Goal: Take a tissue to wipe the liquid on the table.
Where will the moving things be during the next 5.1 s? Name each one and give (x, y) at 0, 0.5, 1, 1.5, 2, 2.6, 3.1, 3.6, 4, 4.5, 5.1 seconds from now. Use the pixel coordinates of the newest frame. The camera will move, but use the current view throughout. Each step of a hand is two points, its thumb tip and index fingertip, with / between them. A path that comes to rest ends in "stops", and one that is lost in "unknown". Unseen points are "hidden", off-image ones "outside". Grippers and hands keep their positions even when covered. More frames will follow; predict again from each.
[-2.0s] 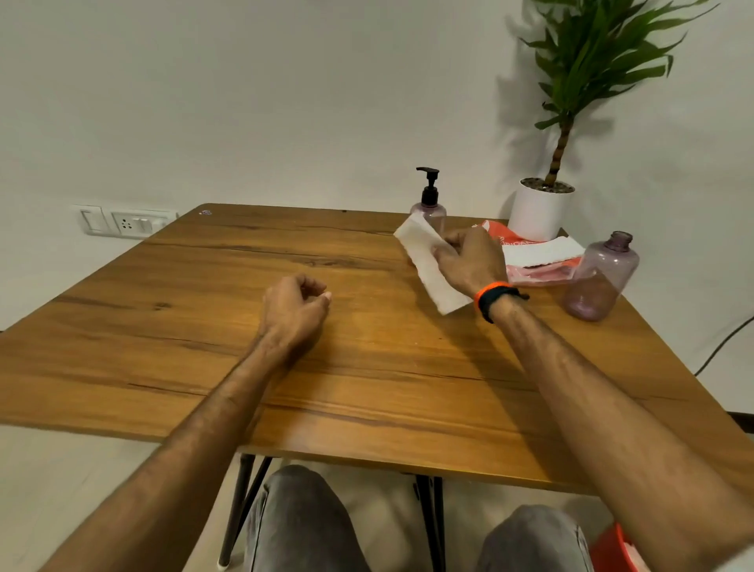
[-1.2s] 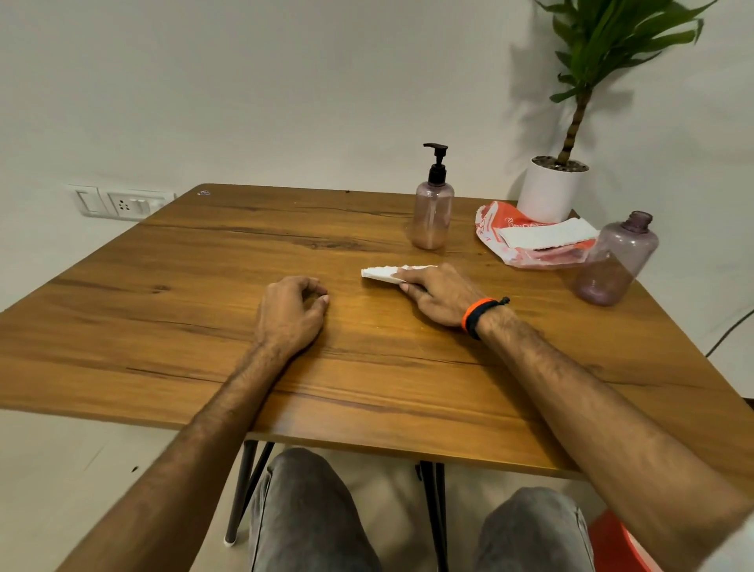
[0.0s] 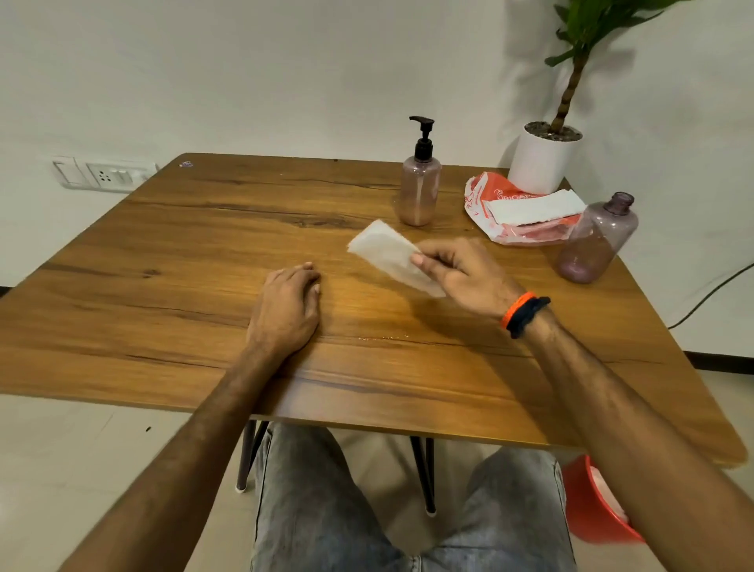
white paper tissue: (396, 256) (400, 265) (432, 290) (395, 319) (359, 376) (358, 291) (333, 357) (355, 247) (363, 311) (357, 216) (357, 308)
left hand: (314, 287)/(315, 273) (315, 288)/(316, 273) (316, 289)/(316, 275) (298, 290)/(310, 274) stops
right hand: (414, 255)/(423, 280) (404, 278)/(391, 260) (439, 305)/(419, 289) (389, 334)/(376, 302) (363, 394)/(336, 383) (380, 294)/(358, 286) (356, 364)/(334, 375) (383, 251)/(360, 242) (366, 327)/(340, 314) (383, 221)/(360, 211) (366, 321)/(338, 310)

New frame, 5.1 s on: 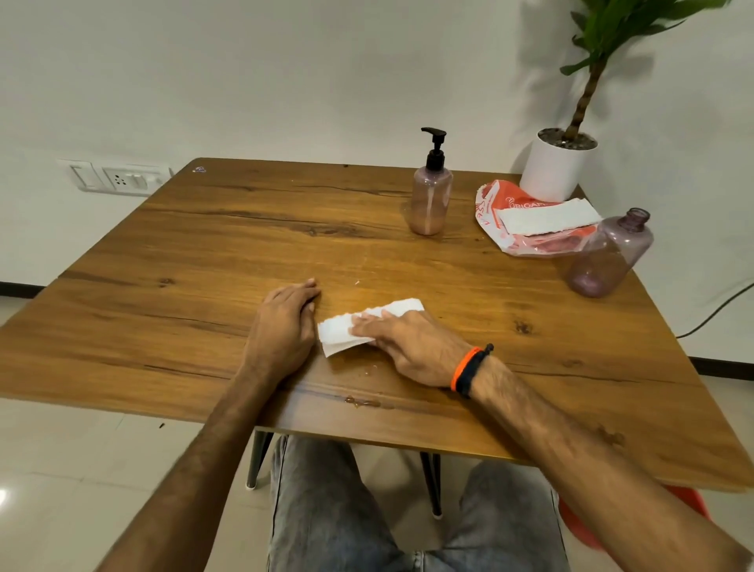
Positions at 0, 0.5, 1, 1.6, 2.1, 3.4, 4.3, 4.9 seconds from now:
white paper tissue: (368, 323) (380, 295) (391, 281) (388, 292) (393, 306) (355, 293) (362, 297) (359, 247)
left hand: (310, 306)/(317, 288) (309, 308)/(316, 289) (355, 275)/(343, 264) (363, 289)/(362, 281) (354, 280)/(364, 278) (315, 304)/(313, 281) stops
right hand: (376, 336)/(348, 325) (391, 286)/(374, 301) (393, 270)/(385, 264) (402, 288)/(398, 275) (399, 291)/(412, 281) (367, 304)/(338, 291) (376, 307)/(348, 299) (378, 254)/(353, 243)

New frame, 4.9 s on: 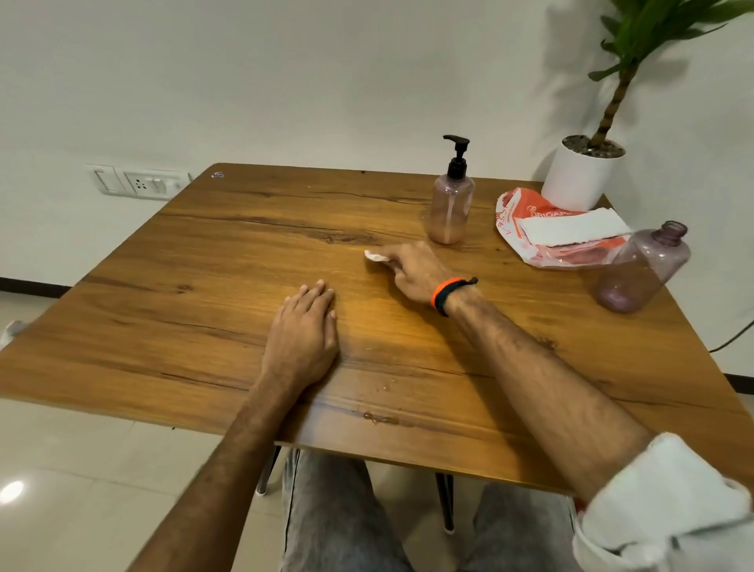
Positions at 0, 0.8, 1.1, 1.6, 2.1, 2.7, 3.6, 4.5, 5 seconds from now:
white paper tissue: (377, 256) (372, 249) (389, 259) (391, 295) (387, 262) (456, 266) (417, 323) (404, 314) (467, 256)
right hand: (396, 263)/(371, 252) (394, 257)/(365, 241) (410, 268)/(385, 259) (399, 289)/(385, 298) (402, 277)/(382, 256) (478, 285)/(445, 250) (430, 345)/(402, 299) (414, 340)/(388, 296) (488, 278)/(467, 247)

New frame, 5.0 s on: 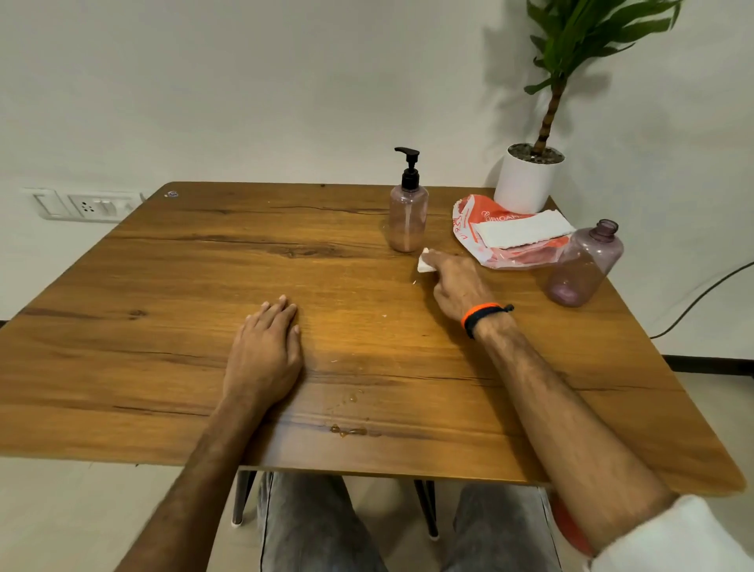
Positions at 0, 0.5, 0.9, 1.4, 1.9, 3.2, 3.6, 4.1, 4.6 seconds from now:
white paper tissue: (425, 262) (320, 336) (399, 259) (324, 287) (309, 312) (440, 295) (382, 326) (339, 334) (330, 346)
left hand: (296, 329)/(292, 306) (296, 330)/(292, 308) (295, 330)/(292, 307) (295, 328)/(290, 306) (292, 331)/(290, 307) (290, 334)/(289, 309) (292, 335)/(291, 310) (286, 338)/(289, 314) (281, 356)/(285, 327)
right hand: (447, 282)/(426, 254) (347, 344)/(310, 324) (420, 272)/(397, 255) (342, 289)/(313, 271) (331, 317)/(300, 305) (458, 319)/(431, 292) (406, 328)/(372, 302) (358, 350)/(323, 329) (359, 349)/(322, 336)

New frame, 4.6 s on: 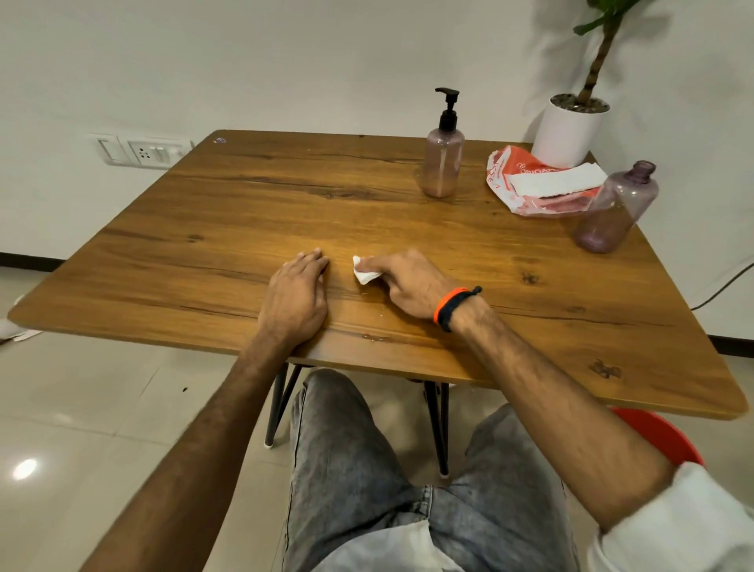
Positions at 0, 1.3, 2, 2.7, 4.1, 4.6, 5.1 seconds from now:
white paper tissue: (365, 271) (403, 316) (379, 271) (407, 281) (399, 308) (423, 251) (312, 366)
left hand: (322, 277)/(325, 254) (321, 284)/(326, 263) (376, 287)/(365, 271) (335, 290)/(330, 266) (320, 291)/(328, 271) (304, 290)/(312, 271) (303, 290)/(310, 271)
right hand: (392, 275)/(359, 263) (409, 307)/(396, 297) (418, 262)/(418, 276) (420, 283)/(403, 269) (407, 332)/(376, 311) (448, 262)/(425, 250) (352, 354)/(312, 406)

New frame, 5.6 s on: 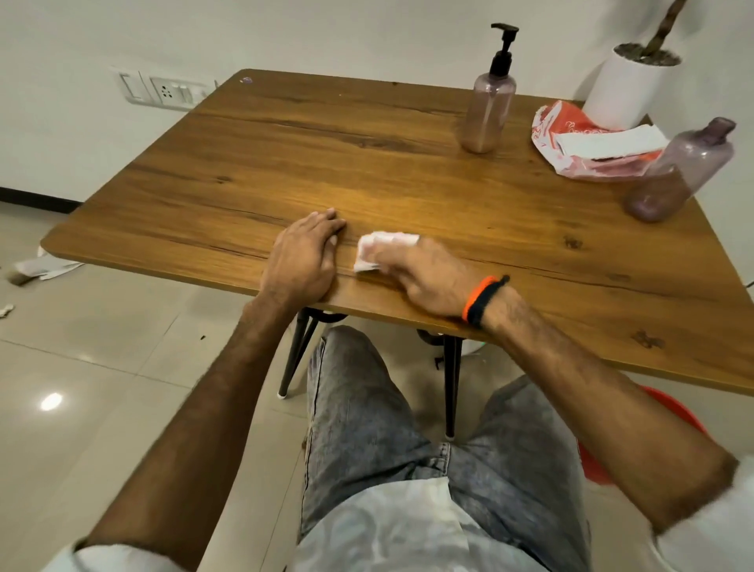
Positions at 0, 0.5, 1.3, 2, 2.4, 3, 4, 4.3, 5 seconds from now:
white paper tissue: (382, 249) (420, 204) (406, 203) (399, 239) (373, 296) (436, 254) (414, 315) (521, 228) (512, 204)
left hand: (334, 238)/(341, 218) (335, 237)/(342, 217) (333, 237)/(342, 217) (332, 237)/(341, 217) (333, 238)/(342, 218) (335, 238)/(342, 218) (357, 243)/(363, 224) stops
right hand: (392, 264)/(368, 260) (438, 212)/(416, 198) (426, 210)/(407, 196) (406, 254)/(403, 233) (417, 316)/(367, 289) (470, 278)/(430, 245) (457, 336)/(408, 300) (562, 251)/(528, 216) (548, 233)/(517, 199)

